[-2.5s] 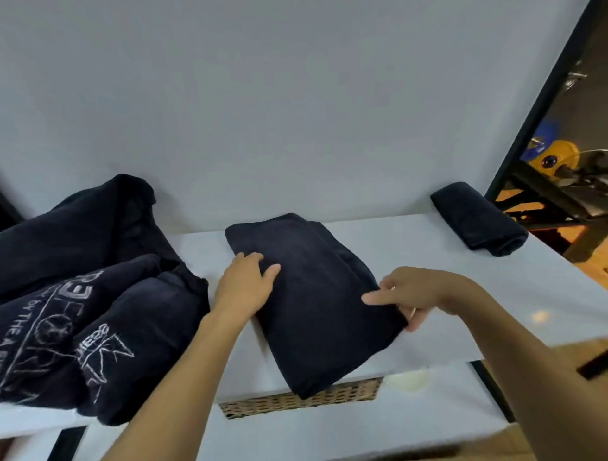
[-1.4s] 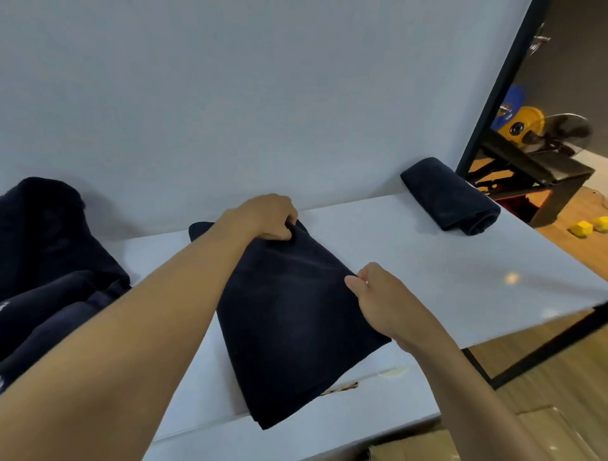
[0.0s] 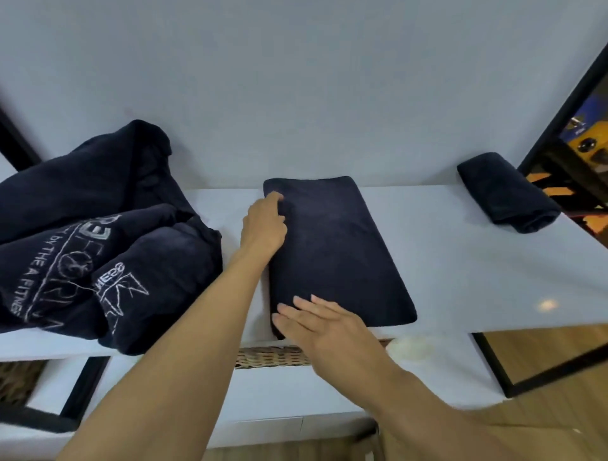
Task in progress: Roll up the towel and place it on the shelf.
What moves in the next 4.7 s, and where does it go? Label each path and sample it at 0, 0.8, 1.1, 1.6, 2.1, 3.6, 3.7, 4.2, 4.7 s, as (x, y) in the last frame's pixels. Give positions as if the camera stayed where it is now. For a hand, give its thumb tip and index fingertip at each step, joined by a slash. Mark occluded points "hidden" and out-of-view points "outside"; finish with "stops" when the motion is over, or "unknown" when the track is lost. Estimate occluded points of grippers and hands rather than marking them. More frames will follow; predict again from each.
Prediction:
navy towel with white logo: (333, 252) (331, 275) (335, 280) (327, 268) (332, 264) (330, 291) (326, 292) (335, 298) (337, 293)
left hand: (274, 217)/(278, 197) (284, 336)/(283, 324) (273, 320)/(272, 325) (272, 273)/(270, 276) (288, 317)/(282, 302) (301, 254)/(300, 257) (298, 242)/(294, 258) (303, 273)/(301, 257) (314, 273)/(304, 248)
right hand: (311, 350)/(279, 323) (367, 327)/(359, 304) (370, 334)/(358, 317) (366, 281)/(358, 266) (357, 289)/(342, 286) (347, 257)/(345, 253) (343, 258)/(344, 247) (340, 259)/(338, 256) (340, 266)/(329, 249)

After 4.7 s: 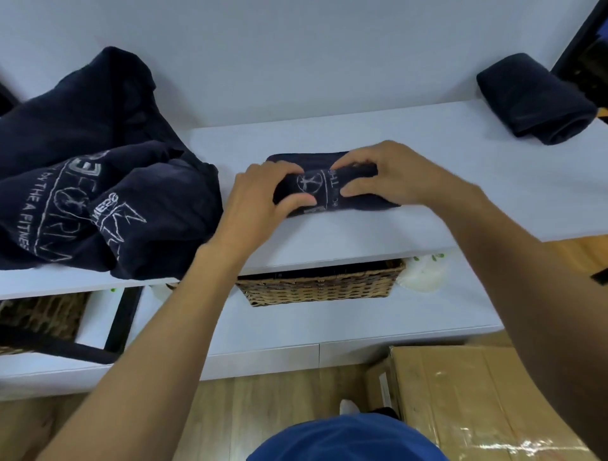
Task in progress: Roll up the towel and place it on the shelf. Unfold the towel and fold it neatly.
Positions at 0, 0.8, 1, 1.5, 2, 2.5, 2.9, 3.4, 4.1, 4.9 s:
navy towel with white logo: (328, 185) (328, 166) (314, 158) (461, 106) (481, 99) (465, 114) stops
navy towel with white logo: (152, 219) (152, 219) (152, 219) (152, 219) (152, 219) (152, 219) (171, 228) (131, 170) (265, 74) (326, 48)
left hand: (314, 195)/(302, 172) (310, 181)/(305, 151) (308, 173)/(308, 146) (459, 109)/(436, 91) (483, 116)/(465, 95) (367, 123)/(365, 128) (168, 189)/(160, 174) (118, 88)/(75, 8) outside outside
right hand: (342, 188)/(330, 172) (333, 167)/(337, 149) (332, 183)/(339, 154) (467, 95)/(471, 111) (494, 100)/(504, 93) (381, 88)/(359, 78) (165, 185)/(141, 149) outside outside outside

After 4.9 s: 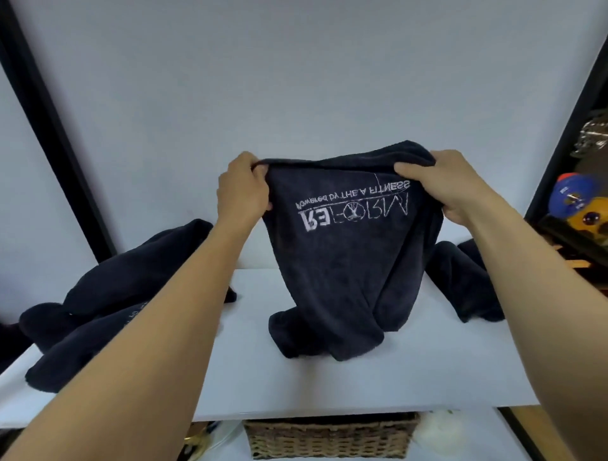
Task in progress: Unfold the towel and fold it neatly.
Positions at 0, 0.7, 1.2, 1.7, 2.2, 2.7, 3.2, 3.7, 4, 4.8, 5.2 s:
navy towel with white logo: (350, 247) (342, 258) (325, 130) (297, 411) (309, 337) (304, 328) (299, 343) (304, 279) (307, 217) (323, 349) (335, 358)
left hand: (259, 164)/(265, 173) (257, 189)/(269, 176) outside (165, 263)/(177, 296) (232, 260)/(220, 260) (277, 350)/(270, 317) (235, 397)/(240, 382) (222, 243)/(233, 246) (242, 149)/(252, 146) (241, 368)/(236, 375) (268, 312)/(263, 316)
right hand: (395, 168)/(393, 167) (411, 187)/(402, 189) outside (489, 270)/(478, 306) (391, 255)/(395, 261) (341, 320)/(342, 300) (373, 402)/(365, 369) (400, 259)/(398, 261) (388, 175)/(388, 162) (446, 383)/(444, 385) (404, 308)/(401, 316)

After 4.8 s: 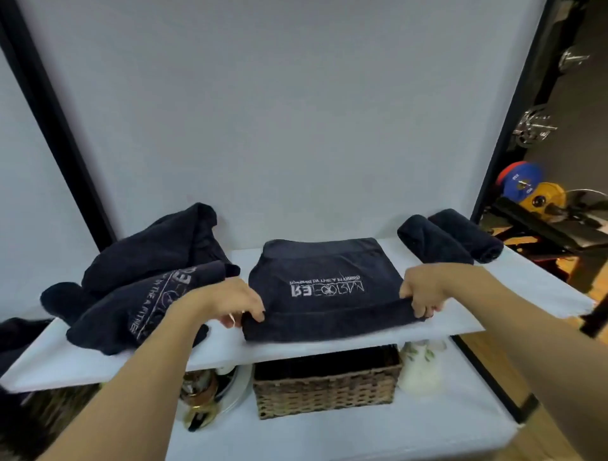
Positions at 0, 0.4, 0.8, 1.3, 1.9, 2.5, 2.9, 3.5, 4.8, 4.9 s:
navy towel with white logo: (328, 293) (334, 309) (333, 319) (338, 308) (335, 312) (333, 181) (330, 258) (323, 280) (320, 288) (319, 287)
left hand: (258, 319)/(256, 322) (272, 279)/(267, 283) (272, 263)/(260, 263) (274, 236)/(272, 237) (279, 251)/(267, 248) (266, 155)/(264, 136) (253, 249)/(259, 228) (253, 254)/(255, 245) (273, 280)/(262, 266) (264, 282)/(248, 271)
right hand: (424, 314)/(422, 314) (388, 265)/(385, 272) (377, 255)/(373, 253) (380, 231)/(386, 240) (361, 239)/(369, 241) (393, 131)/(395, 130) (413, 253)/(412, 243) (379, 246)/(378, 239) (339, 268)/(340, 255) (348, 263)/(351, 253)

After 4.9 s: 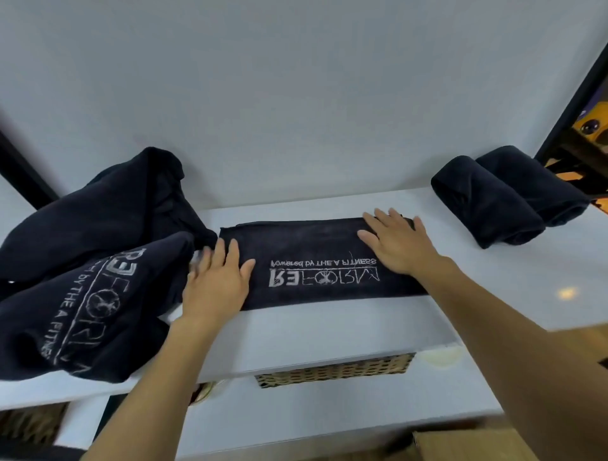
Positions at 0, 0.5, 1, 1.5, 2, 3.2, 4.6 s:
navy towel with white logo: (323, 261) (330, 258) (321, 279) (338, 296) (336, 288) (327, 281) (323, 259)
left hand: (249, 259)/(230, 241) (224, 258)/(241, 252) (226, 224)/(228, 198) (267, 218)/(263, 203) (307, 230)/(291, 208) (294, 316)/(302, 314) (297, 266)/(296, 273)
right hand: (363, 229)/(367, 212) (369, 237)/(380, 238) (367, 280)/(395, 284) (322, 220)/(337, 211) (334, 207)/(330, 193) (389, 300)/(379, 295) (354, 295)/(343, 272)

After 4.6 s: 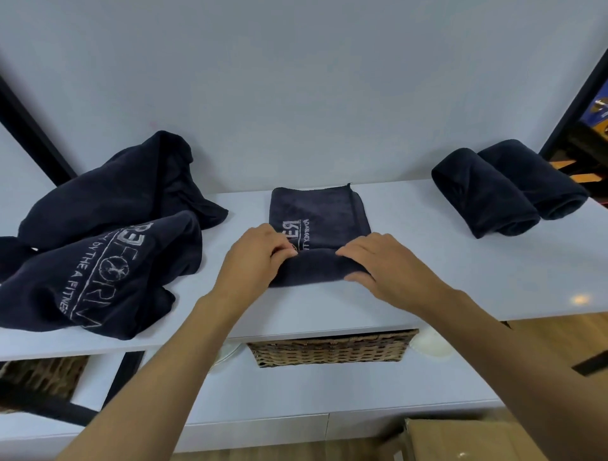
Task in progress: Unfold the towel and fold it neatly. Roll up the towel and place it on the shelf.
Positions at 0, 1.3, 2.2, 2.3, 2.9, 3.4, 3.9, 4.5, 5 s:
navy towel with white logo: (318, 240) (328, 207) (317, 198) (321, 193) (332, 177) (425, 166) (443, 163) (440, 152) (376, 175)
left hand: (293, 245)/(292, 252) (316, 249)/(310, 225) (317, 210)/(311, 214) (319, 203)/(311, 204) (319, 194)/(311, 173) (431, 199)/(423, 180) (449, 209)/(440, 185) (433, 214)/(430, 191) (206, 219)/(195, 198)
right hand: (346, 275)/(337, 253) (342, 217)/(340, 217) (338, 229)/(341, 209) (336, 216)/(341, 205) (349, 209)/(356, 189) (437, 192)/(449, 203) (448, 204)/(452, 190) (430, 183)/(428, 167) (211, 217)/(208, 196)

